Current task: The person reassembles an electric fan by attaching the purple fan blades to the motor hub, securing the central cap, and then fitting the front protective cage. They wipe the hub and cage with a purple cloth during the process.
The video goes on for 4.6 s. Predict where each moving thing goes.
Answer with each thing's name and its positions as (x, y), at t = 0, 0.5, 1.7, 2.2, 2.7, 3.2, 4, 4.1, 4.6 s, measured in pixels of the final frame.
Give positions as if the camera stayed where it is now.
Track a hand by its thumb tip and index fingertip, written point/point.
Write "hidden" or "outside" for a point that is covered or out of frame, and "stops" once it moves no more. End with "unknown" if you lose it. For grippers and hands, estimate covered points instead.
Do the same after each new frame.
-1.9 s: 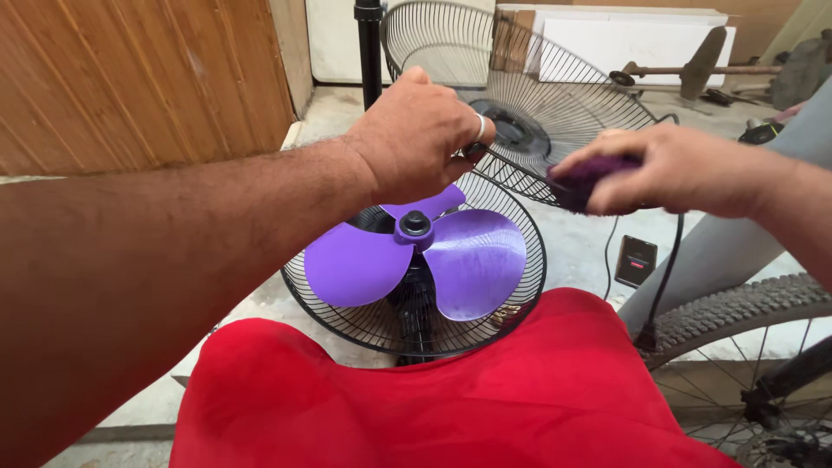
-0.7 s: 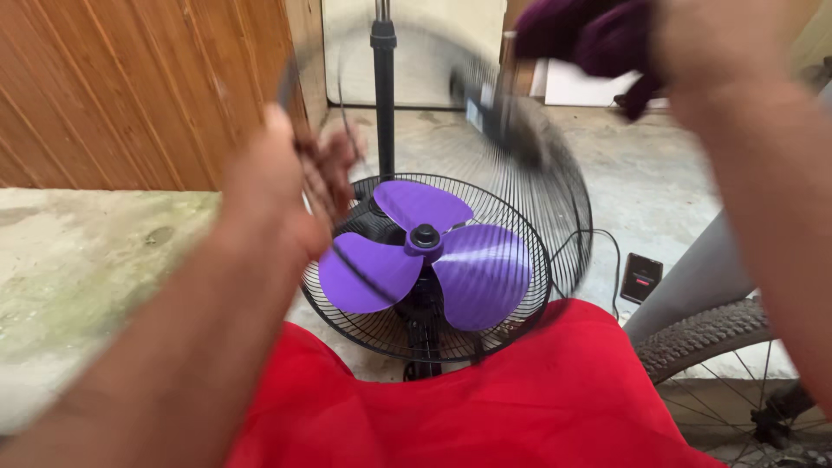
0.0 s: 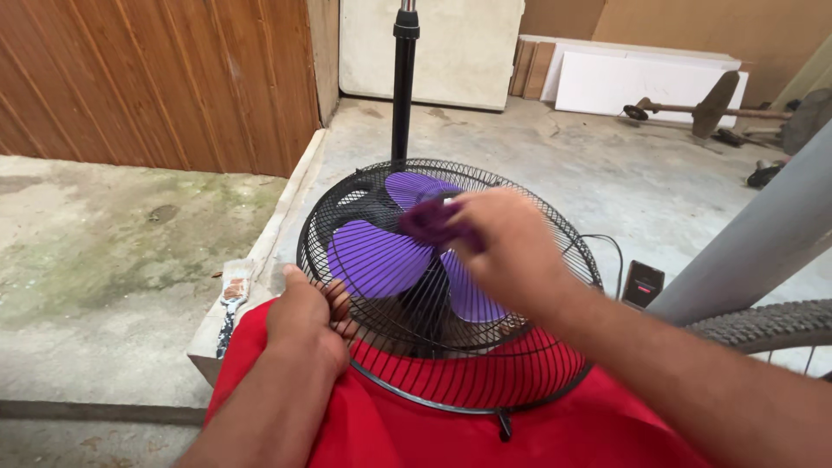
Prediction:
black wire front fan cage: (452, 266) (453, 262) (466, 263) (459, 264) (462, 253) (469, 247) (470, 237) (475, 226) (466, 234)
purple cloth: (435, 222) (460, 192) (373, 278) (469, 176) (413, 274) (444, 183) (423, 160) (368, 212) (475, 162)
left hand: (288, 269)/(324, 289) (288, 276)/(331, 294) (295, 284)/(335, 291) (292, 260)/(317, 289) (293, 249)/(319, 274) (297, 213)/(325, 240) (291, 206)/(320, 238) (297, 212)/(330, 232) (287, 212)/(315, 241)
right hand: (457, 243)/(460, 229) (460, 187)/(463, 185) (401, 328)/(379, 292) (470, 178)/(465, 154) (444, 294)/(429, 267) (457, 217)/(449, 192) (440, 206)/(426, 187) (403, 269)/(381, 247) (500, 167)/(478, 146)

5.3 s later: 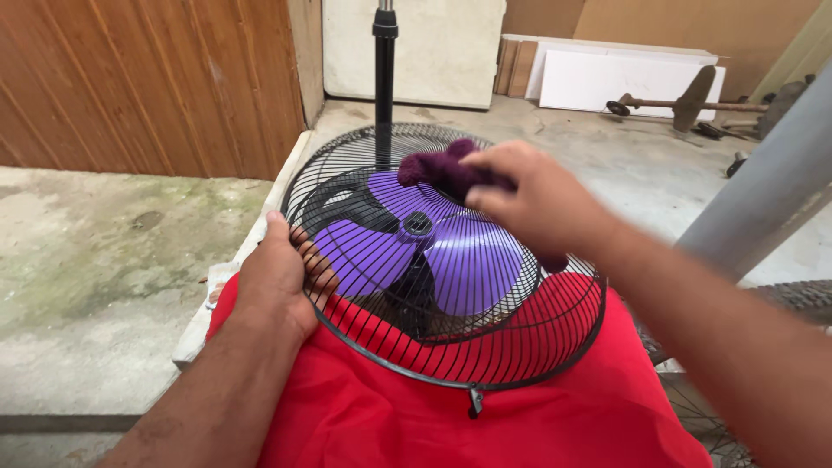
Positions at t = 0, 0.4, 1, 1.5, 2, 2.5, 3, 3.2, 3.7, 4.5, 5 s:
black wire front fan cage: (452, 234) (455, 232) (451, 232) (472, 276) (493, 288) (489, 289) (460, 293) (470, 281) (486, 276) (481, 279) (479, 287)
purple cloth: (449, 172) (516, 266) (458, 164) (477, 204) (510, 212) (530, 208) (425, 232) (417, 165) (399, 125) (543, 71) (460, 139)
left hand: (269, 212)/(298, 239) (270, 212)/(299, 240) (268, 212)/(298, 241) (312, 237)/(331, 237) (321, 194)/(309, 216) (360, 193)/(363, 208) (289, 197)/(300, 213) (292, 193)/(308, 206) (295, 198)/(316, 206) (304, 202)/(317, 212) (305, 202)/(316, 216)
right hand: (480, 186)/(469, 155) (537, 295)/(528, 267) (463, 176)/(466, 143) (493, 212)/(487, 198) (524, 209)/(515, 205) (542, 198)/(527, 182) (439, 255)/(434, 198) (427, 164)/(417, 153) (389, 112)/(401, 112) (517, 40)/(513, 47) (473, 152)/(471, 153)

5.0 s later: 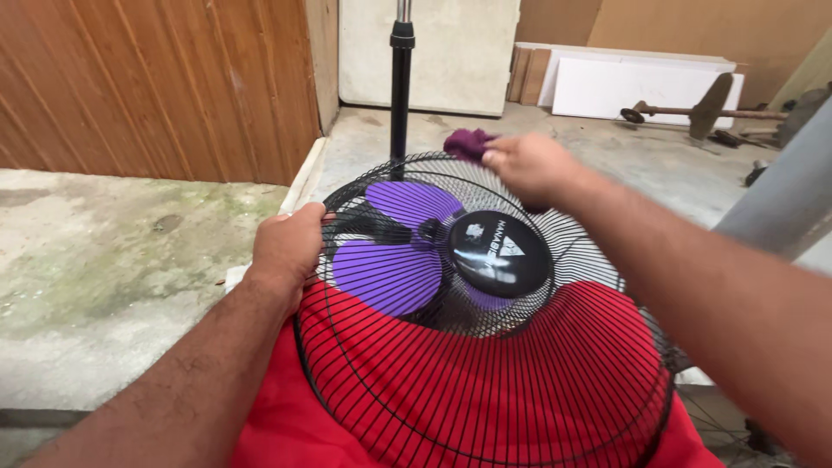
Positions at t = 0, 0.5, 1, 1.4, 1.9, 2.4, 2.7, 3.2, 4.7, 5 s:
black wire front fan cage: (491, 292) (485, 294) (484, 282) (481, 287) (486, 273) (479, 279) (482, 270) (479, 276) (479, 253) (485, 279)
purple cloth: (473, 147) (477, 226) (494, 139) (487, 184) (532, 130) (479, 194) (600, 151) (534, 153) (458, 80) (459, 106)
left hand: (322, 207)/(332, 221) (330, 199)/(332, 225) (314, 192)/(321, 216) (321, 193)/(328, 217) (313, 190)/(322, 212) (316, 192)/(322, 217) (313, 192)/(323, 213) (311, 193)/(321, 210) (344, 104)/(327, 142) (367, 142)/(359, 175)
right hand: (487, 160)/(484, 161) (524, 227)/(500, 215) (512, 142)/(506, 149) (519, 214)/(494, 193) (539, 132)/(532, 141) (524, 223)/(490, 199) (606, 123)/(582, 122) (545, 174)/(542, 180) (462, 66)/(477, 91) (479, 129)/(483, 128)

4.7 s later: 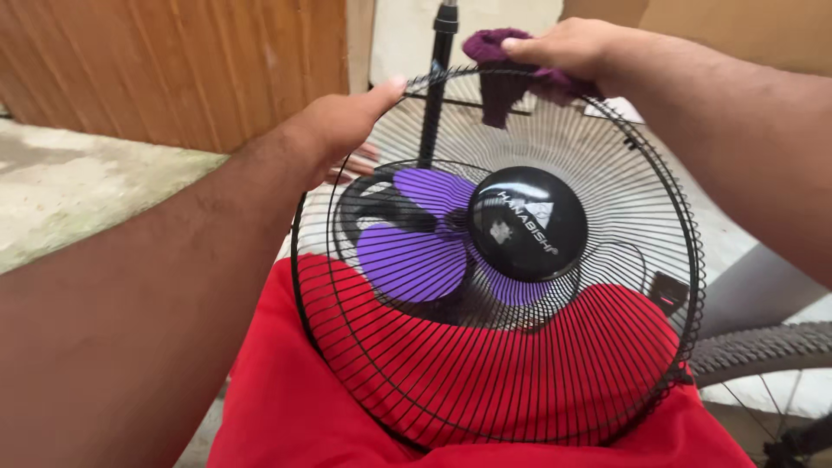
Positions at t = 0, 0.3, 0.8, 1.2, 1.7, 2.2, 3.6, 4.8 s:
black wire front fan cage: (510, 247) (514, 274) (513, 273) (506, 282) (508, 275) (504, 280) (496, 285) (510, 257)
purple cloth: (507, 68) (506, 95) (587, 72) (482, 128) (630, 108) (538, 148) (550, 181) (536, 154)
left hand: (393, 82)/(368, 121) (410, 123)/(396, 157) (402, 137)/(390, 167) (389, 151)/(374, 182) (390, 147)/(381, 180) (385, 148)/(364, 182) (378, 162)/(372, 190) (341, 213)/(352, 217)
right hand: (514, 53)/(525, 81) (524, 120)/(527, 119) (577, 29)/(568, 46) (502, 150)/(510, 162) (658, 85)/(646, 95) (550, 137)/(549, 149) (539, 219)/(533, 199) (526, 180)/(517, 162)

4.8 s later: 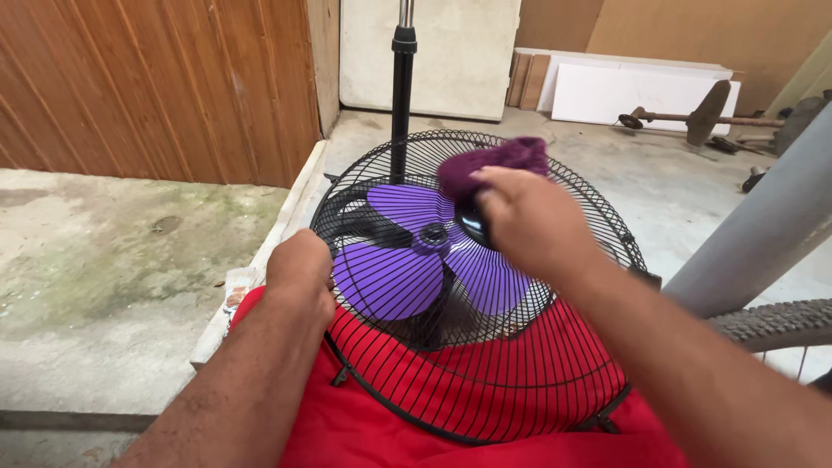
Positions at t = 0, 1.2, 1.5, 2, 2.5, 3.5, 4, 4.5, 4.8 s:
black wire front fan cage: (481, 266) (488, 262) (486, 258) (497, 259) (502, 253) (502, 259) (496, 268) (504, 253) (493, 270)
purple cloth: (491, 168) (494, 242) (491, 204) (559, 184) (563, 121) (514, 133) (480, 222) (596, 135) (531, 159)
left hand: (311, 239)/(321, 241) (312, 259)/(325, 255) (314, 255)/(322, 254) (338, 201)/(341, 238) (334, 201)/(344, 235) (336, 206)/(344, 237) (343, 207)/(346, 240) (336, 205)/(344, 238) (342, 210)/(341, 244)
right hand: (484, 193)/(475, 176) (515, 288)/(508, 240) (499, 203)/(498, 177) (590, 182)/(573, 161) (573, 126)/(572, 130) (523, 115)/(517, 118) (517, 265)/(478, 230) (597, 126)/(579, 122) (543, 190)/(521, 165)

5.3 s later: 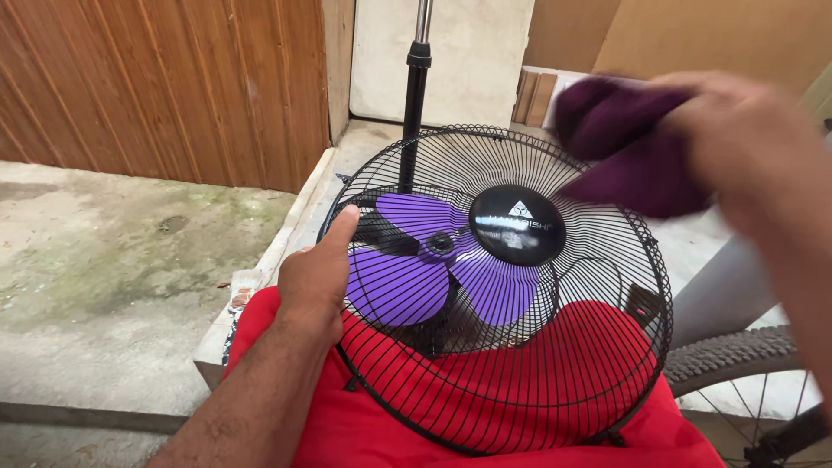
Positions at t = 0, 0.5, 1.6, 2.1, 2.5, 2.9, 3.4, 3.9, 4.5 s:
black wire front fan cage: (507, 266) (504, 272) (503, 252) (496, 264) (484, 282) (489, 275) (482, 283) (485, 277) (481, 284)
purple cloth: (624, 146) (585, 166) (582, 110) (535, 104) (496, 201) (619, 110) (530, 181) (605, 118) (519, 195)
left hand: (349, 210)/(354, 245) (352, 212)/(355, 244) (354, 157)/(310, 160) (334, 156)/(340, 196) (328, 179)/(338, 210) (328, 177)/(338, 210) (333, 186)/(344, 209) stops
right hand: (663, 127)/(636, 107) (594, 200)/(577, 178) (574, 82)/(564, 100) (544, 90)/(534, 83) (503, 236)/(488, 214) (636, 79)/(625, 82) (522, 198)/(519, 175) (623, 104)/(608, 101) (516, 223)/(494, 190)

